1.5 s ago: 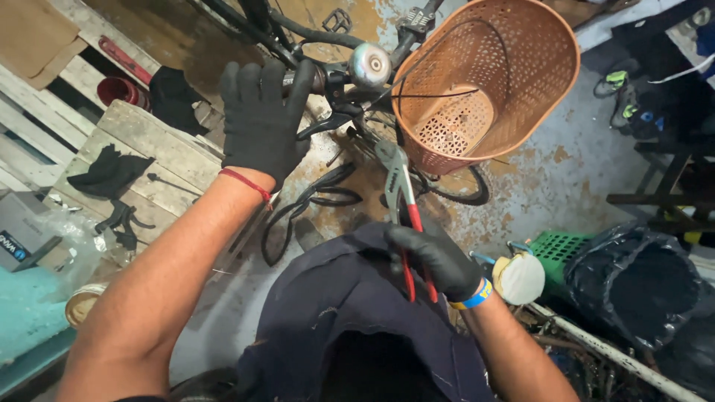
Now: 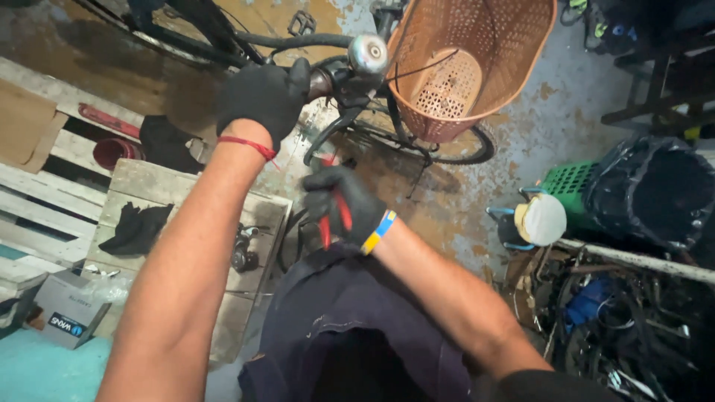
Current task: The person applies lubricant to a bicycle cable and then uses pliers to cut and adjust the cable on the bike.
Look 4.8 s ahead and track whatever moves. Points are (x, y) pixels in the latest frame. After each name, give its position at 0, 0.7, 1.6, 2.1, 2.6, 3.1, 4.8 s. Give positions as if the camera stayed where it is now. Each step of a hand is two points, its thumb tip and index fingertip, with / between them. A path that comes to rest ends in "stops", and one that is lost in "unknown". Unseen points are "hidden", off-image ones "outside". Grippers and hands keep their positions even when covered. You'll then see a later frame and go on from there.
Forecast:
red-handled pliers: (332, 195) (308, 187) (327, 171) (335, 190) (347, 192) (363, 197) (385, 202)
left hand: (300, 58)/(281, 98) (293, 54)/(279, 96) (288, 57)/(276, 97) (286, 57)/(278, 98) (290, 61)/(281, 96) (293, 74)/(289, 94) (306, 67)/(300, 101)
right hand: (315, 183)/(332, 186) (298, 185)/(314, 187) (311, 189)/(316, 184) (310, 189)/(308, 196) (329, 188)/(330, 189) (334, 195)/(338, 196) (370, 210)/(371, 217)

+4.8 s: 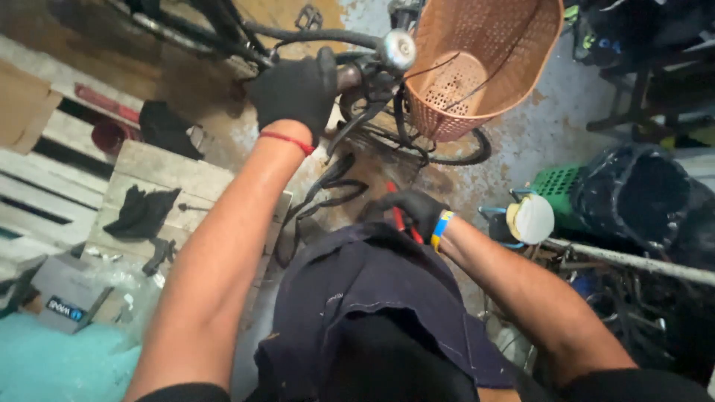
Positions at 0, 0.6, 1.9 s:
red-handled pliers: (398, 205) (382, 193) (462, 235)
left hand: (330, 74)/(320, 107) (323, 78)/(315, 117) (422, 230)/(417, 235)
right hand: (383, 213)/(384, 220) (351, 197)/(360, 201) (455, 248)/(438, 215)

